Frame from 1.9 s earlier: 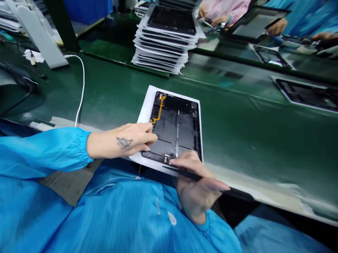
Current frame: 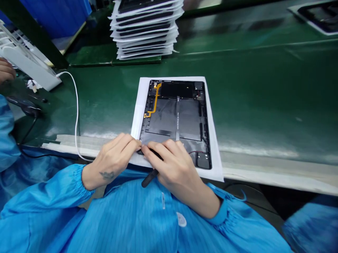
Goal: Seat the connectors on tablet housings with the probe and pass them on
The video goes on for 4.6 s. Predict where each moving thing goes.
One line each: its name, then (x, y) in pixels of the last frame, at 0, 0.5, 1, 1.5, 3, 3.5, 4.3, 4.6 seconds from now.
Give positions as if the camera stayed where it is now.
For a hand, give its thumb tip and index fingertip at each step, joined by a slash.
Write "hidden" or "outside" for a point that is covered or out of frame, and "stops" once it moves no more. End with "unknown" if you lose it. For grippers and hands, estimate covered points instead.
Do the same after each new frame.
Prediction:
black tablet housing with orange flex cable on white sheet: (175, 122) (175, 122) (165, 119) (163, 119) (164, 119) (169, 121) (165, 119) (165, 119)
thin black probe: (151, 176) (150, 178) hidden hidden hidden (183, 200) (175, 154) (172, 155)
left hand: (136, 148)/(140, 149) (130, 155)/(141, 147) (136, 150)/(142, 141) (145, 156)/(150, 134) (140, 155)/(143, 132) (132, 156)/(144, 149) (142, 156)/(152, 149) (141, 156)/(151, 150)
right hand: (152, 154)/(141, 148) (144, 157)/(141, 149) (169, 151)/(154, 140) (159, 153)/(145, 149) (154, 152)/(143, 144) (157, 177)/(153, 164) (156, 150)/(149, 153) (152, 149)/(147, 154)

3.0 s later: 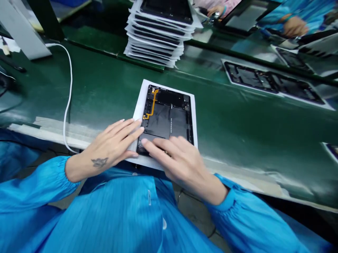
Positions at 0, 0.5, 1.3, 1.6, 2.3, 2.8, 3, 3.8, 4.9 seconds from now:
black tablet housing with orange flex cable on white sheet: (166, 122) (168, 124) (167, 122) (167, 122) (166, 122) (166, 123) (166, 122) (156, 118) outside
thin black probe: hidden (178, 195) (175, 155) (171, 155) (192, 167) (184, 187) (186, 179) (137, 160) (163, 167)
left hand: (137, 152)/(142, 130) (128, 152)/(142, 147) (139, 153)/(148, 148) (137, 153)/(147, 148) (140, 152)/(144, 148) (148, 157)/(154, 149) (137, 160)/(138, 158) (147, 110)/(137, 119) outside
right hand: (154, 151)/(145, 142) (155, 174)/(152, 162) (157, 149)/(150, 151) (152, 147)/(147, 152) (170, 157)/(164, 158) (165, 169)/(157, 163) (174, 165)/(162, 156) (148, 145)/(141, 150) (164, 150)/(159, 155)

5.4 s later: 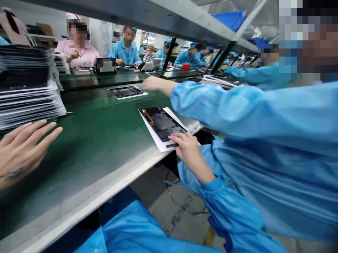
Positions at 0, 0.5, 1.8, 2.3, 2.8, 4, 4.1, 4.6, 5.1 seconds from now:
black tablet housing with orange flex cable on white sheet: (163, 124) (165, 128) (79, 166) (78, 167) (79, 167) (80, 166) (81, 165) (80, 166) (76, 166)
thin black probe: (173, 145) (177, 152) (86, 209) (85, 205) (69, 228) (66, 246) (64, 248) (64, 248) hidden
right hand: (178, 143)/(167, 138) (179, 150)/(170, 148) (63, 216)/(62, 222) (69, 205)/(56, 210) (59, 212)/(47, 216) (51, 227)/(41, 227) (50, 228)/(42, 225) (43, 241)/(42, 225) (50, 219)/(41, 190)

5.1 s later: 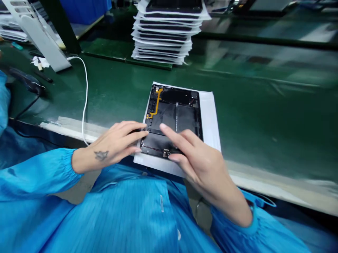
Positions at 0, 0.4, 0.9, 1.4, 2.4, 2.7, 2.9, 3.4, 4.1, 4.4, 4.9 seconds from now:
black tablet housing with orange flex cable on white sheet: (172, 122) (168, 120) (166, 121) (166, 118) (172, 123) (171, 121) (170, 120) (168, 120) (169, 121) (170, 121) (183, 123)
thin black probe: hidden hidden hidden hidden (168, 183) (190, 192) (181, 156) (171, 154) (196, 167) (187, 188) (190, 176)
left hand: (139, 149)/(147, 135) (144, 153)/(152, 132) (145, 152)/(152, 133) (146, 153)/(152, 133) (132, 149)/(145, 146) (136, 150)/(149, 146) (142, 152)/(153, 146) (140, 153)/(150, 147) (143, 150)/(148, 148) (150, 154)/(157, 150) (122, 142)/(142, 137)
right hand: (169, 155)/(162, 126) (160, 151)/(146, 144) (154, 150)/(145, 147) (149, 152)/(147, 151) (158, 163)/(150, 152) (171, 166)/(163, 158) (162, 150)/(155, 150) (152, 147)/(148, 152) (173, 156)/(167, 156) (167, 165)/(161, 163) (170, 161)/(163, 154)

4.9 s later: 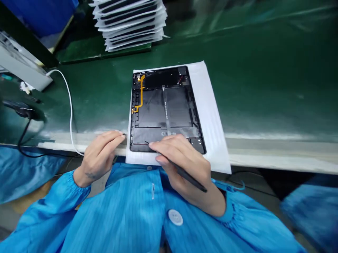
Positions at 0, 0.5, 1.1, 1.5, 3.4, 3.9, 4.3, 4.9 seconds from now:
black tablet housing with orange flex cable on white sheet: (164, 110) (158, 110) (158, 111) (149, 104) outside stops
black tablet housing with orange flex cable on white sheet: hidden hidden hidden hidden outside outside outside (216, 112)
thin black probe: (178, 169) (186, 180) (175, 168) (166, 161) outside outside outside (215, 183)
left hand: (111, 145)/(127, 136) (132, 166)/(136, 161) (125, 156)/(131, 160) (130, 101)/(140, 117) unknown
right hand: (156, 156)/(147, 150) (165, 164)/(150, 150) (169, 167)/(156, 160) (166, 156)/(146, 147) outside outside outside (205, 157)/(193, 158)

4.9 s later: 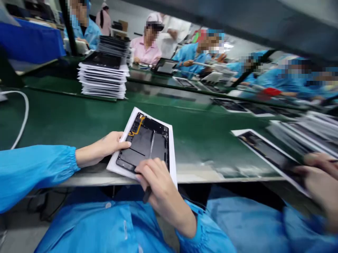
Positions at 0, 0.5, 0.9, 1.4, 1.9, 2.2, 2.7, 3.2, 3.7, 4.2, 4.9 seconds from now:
black tablet housing with orange flex cable on white sheet: (146, 144) (109, 142) (110, 143) (110, 144) (109, 145) (110, 144) (114, 142) (115, 142) (116, 142) (110, 144) (103, 142)
thin black probe: (148, 193) (129, 178) (125, 175) (127, 173) (136, 177) (93, 190) (97, 186) (97, 193) (94, 198) hidden hidden
left hand: (136, 146)/(134, 145) (100, 148)/(102, 136) (90, 161)/(91, 161) (88, 163)/(90, 166) (83, 167)/(91, 172) (88, 169)/(90, 171) (90, 165)/(92, 165) (85, 167)/(88, 169) (79, 174)/(88, 166) (79, 180)/(88, 171) (88, 177)/(96, 156)
right hand: (143, 174)/(136, 176) (112, 172)/(103, 168) (114, 170)/(105, 165) (114, 167)/(107, 164) (125, 165)/(112, 154) (98, 169)/(93, 172) (103, 167)/(96, 175) (99, 172)/(89, 169) (97, 175)/(89, 171) (92, 179)/(99, 143) (102, 170)/(90, 169)

